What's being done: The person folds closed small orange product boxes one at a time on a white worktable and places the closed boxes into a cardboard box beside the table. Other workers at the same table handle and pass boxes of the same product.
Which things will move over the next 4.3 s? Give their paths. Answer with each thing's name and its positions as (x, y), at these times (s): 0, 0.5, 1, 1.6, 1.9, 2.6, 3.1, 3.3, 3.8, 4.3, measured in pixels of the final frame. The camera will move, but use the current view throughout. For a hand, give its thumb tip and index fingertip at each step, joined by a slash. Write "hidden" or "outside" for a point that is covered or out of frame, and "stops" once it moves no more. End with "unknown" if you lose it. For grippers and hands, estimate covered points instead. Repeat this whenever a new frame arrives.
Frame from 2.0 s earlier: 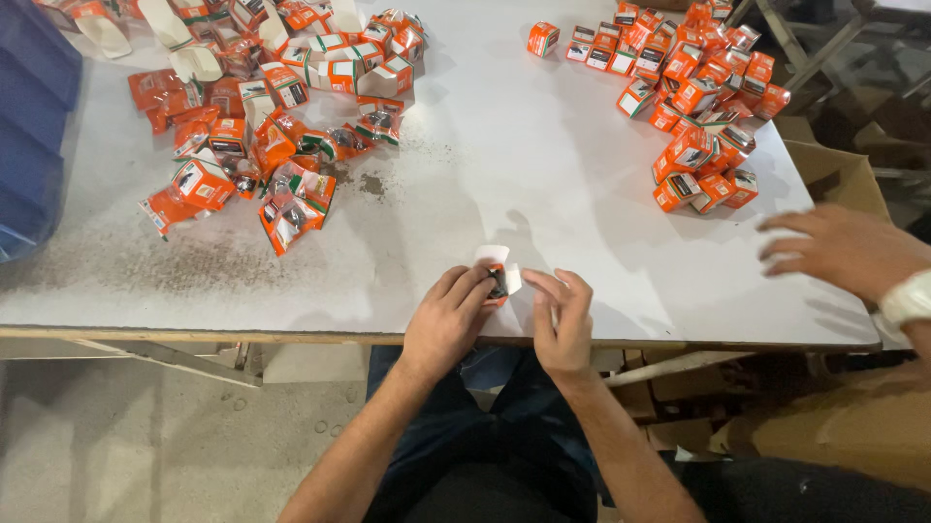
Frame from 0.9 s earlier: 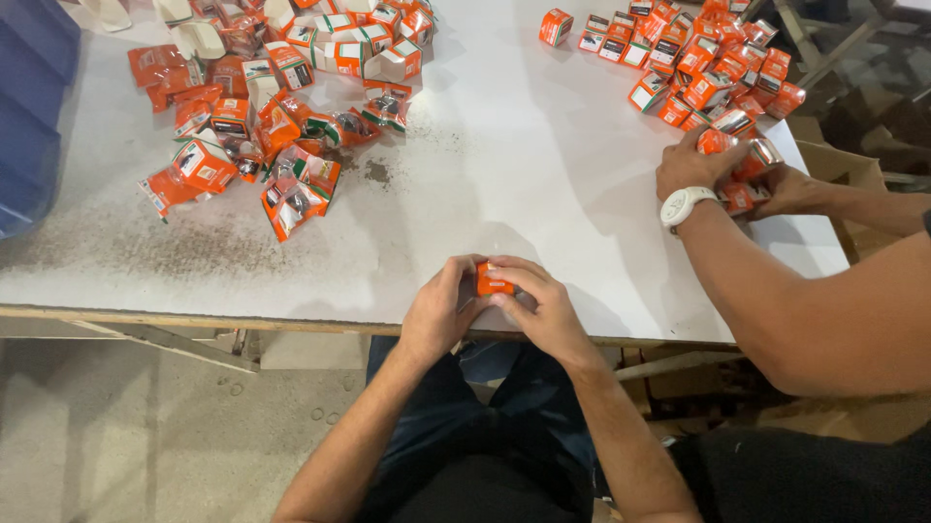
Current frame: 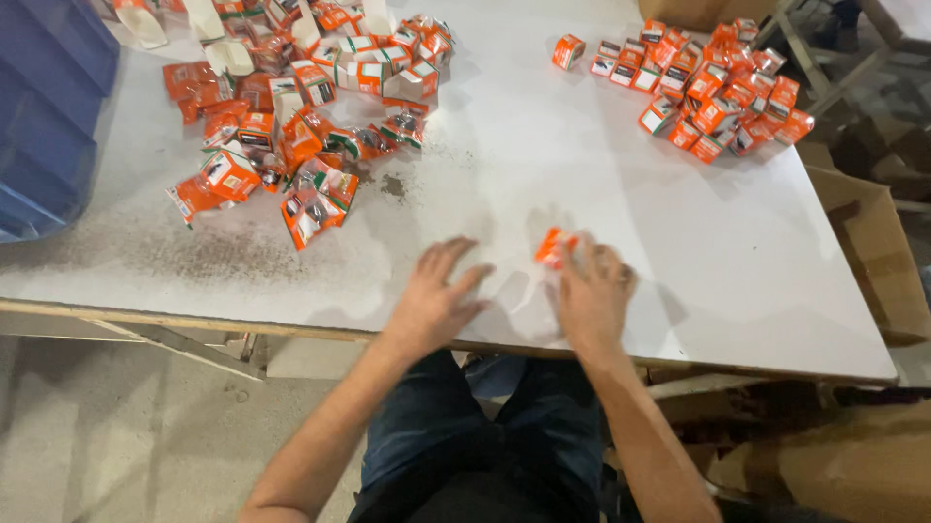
small orange product box: hidden hidden (382, 202) (382, 202) (382, 202) (465, 215) (506, 303) (503, 294) (512, 295) (511, 301)
orange plastic packet: hidden hidden (438, 277) (516, 277) (516, 281) (535, 289) (549, 295) (546, 294) (572, 292) (522, 294)
orange plastic packet: hidden hidden hidden (495, 194) (517, 189) (553, 256) stops
bunch of orange packets and open boxes: (276, 138) (307, 146) (407, 167) (402, 155) (432, 157) (438, 185) stops
left hand: (479, 296)/(482, 260) (312, 128)/(296, 96) (178, 57)/(149, 29) (376, 92)/(365, 81) (417, 87)/(411, 84) (478, 247)/(464, 221) (495, 334)/(499, 310) (479, 308)/(483, 294) (511, 320)/(506, 273) (510, 324)/(513, 282)
right hand: (557, 287)/(566, 248) (565, 309)/(569, 295) (440, 302)/(438, 253) (486, 299)/(499, 271) (499, 294)/(511, 269) (510, 303)/(502, 281) (526, 288)/(539, 276) (530, 284)/(537, 272) (553, 301)/(582, 260) (517, 306)/(521, 282)

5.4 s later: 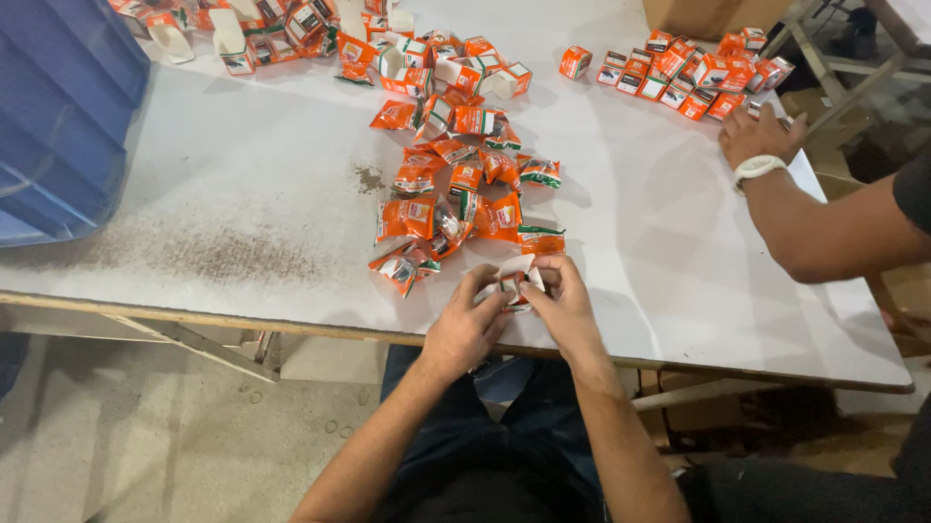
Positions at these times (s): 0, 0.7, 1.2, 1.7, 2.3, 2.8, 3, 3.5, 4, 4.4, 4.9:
small orange product box: (515, 286) (516, 300) (515, 301) (512, 297) (638, 193) hidden hidden hidden hidden hidden hidden
small orange product box: (465, 176) (465, 176) (465, 176) (465, 176) (465, 176) (468, 174) (475, 191) (521, 277) (524, 297) stops
orange plastic packet: (541, 241) (541, 241) (541, 241) (541, 241) (561, 252) (565, 265) (562, 279) (565, 298) (570, 301) (554, 298) (528, 294)
left hand: (507, 319)/(509, 295) (507, 324)/(498, 289) (502, 324)/(499, 294) (497, 323)/(506, 305) (450, 164)/(457, 145) (464, 187)/(468, 153) (487, 221)/(484, 167) (505, 325)/(530, 288) (496, 328)/(504, 309) (512, 320)/(495, 296) (509, 327)/(511, 277)
right hand: (523, 285)/(531, 268) (520, 314)/(520, 289) (515, 310)/(519, 292) (514, 319)/(510, 299) (550, 262)/(566, 225) (547, 281)/(560, 262) (536, 288)/(553, 264) (536, 298)/(553, 282) (550, 292)/(553, 289) (533, 333)/(545, 293) (512, 313)/(521, 302)

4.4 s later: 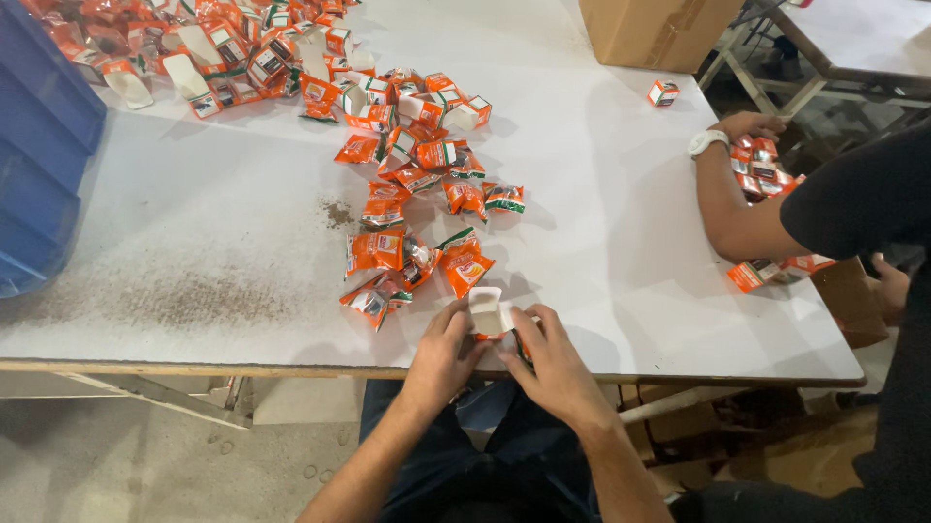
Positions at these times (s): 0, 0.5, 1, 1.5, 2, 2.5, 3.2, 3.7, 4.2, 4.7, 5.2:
small orange product box: (487, 315) (492, 321) (495, 329) (493, 323) (494, 323) (502, 321) (486, 317) (491, 321) (489, 327) (570, 272) (637, 223)
orange plastic packet: (520, 321) (495, 317) (496, 336) (493, 330) (492, 328) hidden hidden hidden hidden hidden hidden
orange plastic packet: (463, 263) (463, 263) (463, 263) (463, 263) (463, 263) (463, 263) (463, 263) (463, 263) (463, 263) (463, 263) (480, 286)
left hand: (488, 345)/(470, 322) (485, 353)/(483, 303) (487, 350)/(489, 312) (486, 355)/(491, 306) (494, 350)/(477, 315) (492, 354)/(492, 322) (487, 350)/(486, 329) (486, 351)/(477, 330) (479, 353)/(475, 325) (458, 360)/(456, 335) (403, 183)/(388, 157)
right hand: (509, 356)/(518, 316) (487, 338)/(495, 326) (496, 367)/(501, 320) (504, 318)/(509, 307) (509, 335)/(507, 312) (502, 312)/(520, 299) (495, 338)/(496, 306) (502, 328)/(493, 305) (493, 338)/(489, 322) (554, 287)/(562, 261) (459, 297)/(472, 285)

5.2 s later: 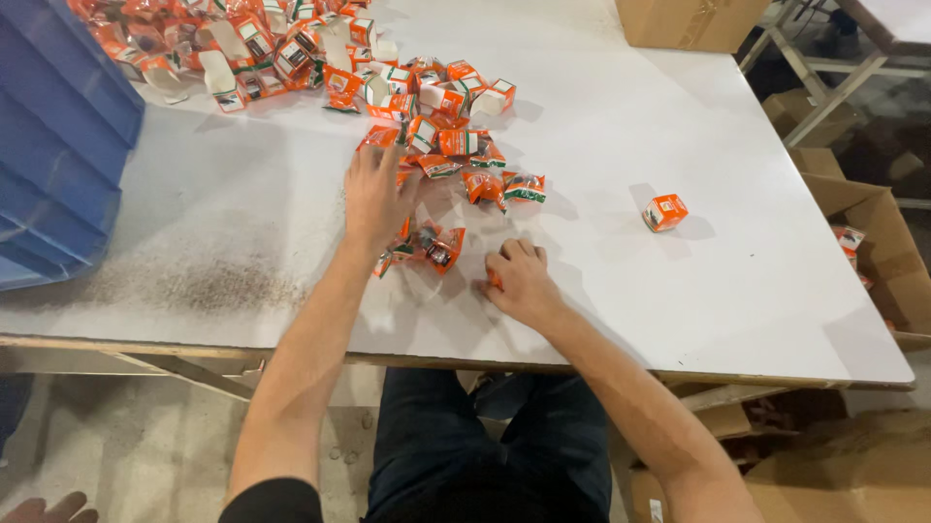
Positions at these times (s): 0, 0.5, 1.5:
orange plastic packet: (495, 276) (512, 311) (536, 336)
small orange product box: (419, 137) (423, 130) (503, 325)
left hand: (423, 173)/(409, 147) (427, 145)/(420, 109) (491, 329)/(511, 297)
right hand: (479, 287)/(491, 275) (513, 298)/(505, 292) (519, 328)/(526, 306)

